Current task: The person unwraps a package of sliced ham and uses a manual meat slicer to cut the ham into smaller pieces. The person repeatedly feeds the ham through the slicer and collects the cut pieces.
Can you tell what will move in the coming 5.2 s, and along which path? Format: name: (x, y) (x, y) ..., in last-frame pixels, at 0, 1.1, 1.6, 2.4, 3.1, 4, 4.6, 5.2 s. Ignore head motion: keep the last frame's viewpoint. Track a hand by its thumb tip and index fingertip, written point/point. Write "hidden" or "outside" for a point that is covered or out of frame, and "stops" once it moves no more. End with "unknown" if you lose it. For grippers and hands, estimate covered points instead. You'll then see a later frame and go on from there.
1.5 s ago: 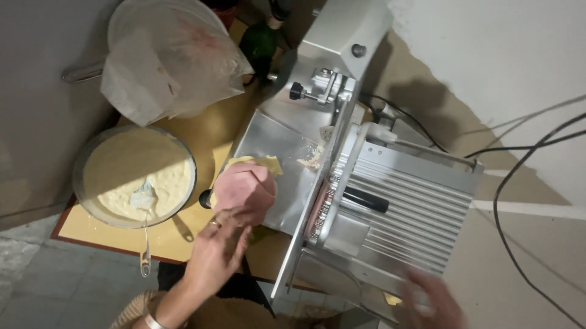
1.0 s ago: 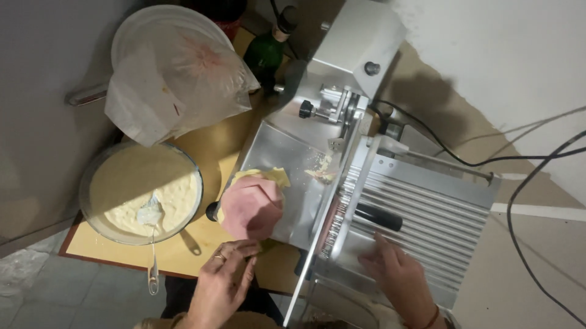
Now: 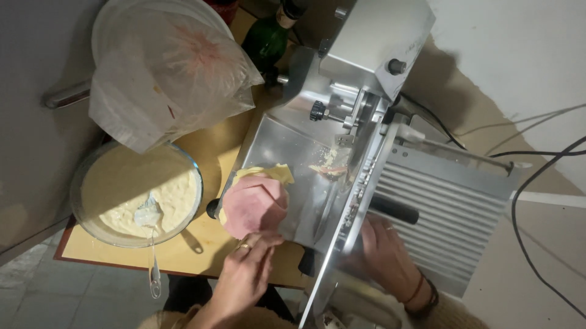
ridged metal slicer carriage: (430, 219) (428, 168) (432, 156) (441, 144) (441, 129) (433, 159) (428, 223) (438, 205)
pink ham slice: hidden (339, 175) (342, 171) (324, 158) (319, 155) (318, 177) (265, 212) (263, 200)
left hand: (270, 253)/(276, 240) (326, 172)/(331, 165) (339, 167)/(338, 160) (319, 159)/(316, 146) (309, 155)/(305, 143) (305, 181)/(307, 163) (258, 221)/(274, 201) (280, 209)/(269, 177)
right hand: (339, 260)/(358, 217) (364, 213)/(371, 183) (373, 192)/(376, 164) (387, 175)/(387, 155) (382, 164)/(386, 152) (371, 188)/(372, 172) (342, 250)/(356, 205) (345, 245)/(364, 202)

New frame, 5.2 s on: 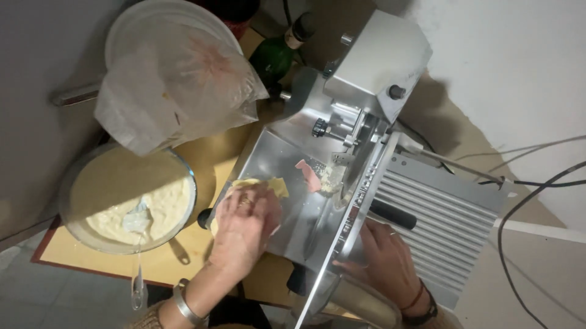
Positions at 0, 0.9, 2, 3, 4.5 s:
ridged metal slicer carriage: (428, 227) (430, 222) (429, 177) (443, 155) (423, 230)
pink ham slice: (256, 212) (238, 212) (238, 212) (238, 212) hidden
pink ham slice: hidden hidden (331, 181) (323, 171) (253, 224)
left hand: (273, 222)/(265, 189) (294, 220)/(304, 203) (330, 174)/(328, 172) (316, 159)/(311, 148) (251, 215)/(253, 199)
right hand: (336, 262)/(356, 220) (341, 263)/(354, 222) (362, 210)/(363, 186) (382, 192)/(386, 160) (340, 264)/(355, 256)

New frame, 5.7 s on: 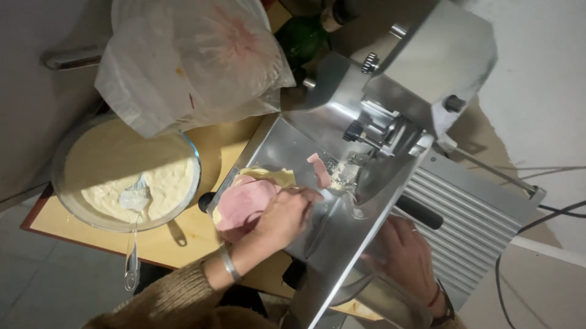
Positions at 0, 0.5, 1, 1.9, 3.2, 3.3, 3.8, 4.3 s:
ridged metal slicer carriage: (453, 227) (459, 204) (463, 192) (484, 168) (456, 242) (452, 251) (446, 258) (448, 251)
pink ham slice: hidden (341, 191) (342, 184) (339, 175) (292, 270) (282, 262) (262, 220) (252, 205)
left hand: (307, 205)/(317, 196) (331, 196)/(339, 191) (342, 173)/(344, 174) (335, 160)/(333, 153) (287, 271)/(305, 258) (270, 258)/(290, 242) (248, 220)/(253, 186) (289, 232)/(293, 202)
right hand: (359, 256)/(377, 218) (377, 231)/(382, 198) (383, 221)/(391, 184) (405, 201)/(415, 167) (358, 259)/(366, 243) (355, 269)/(374, 235) (349, 281)/(373, 241) (349, 277)/(376, 234)

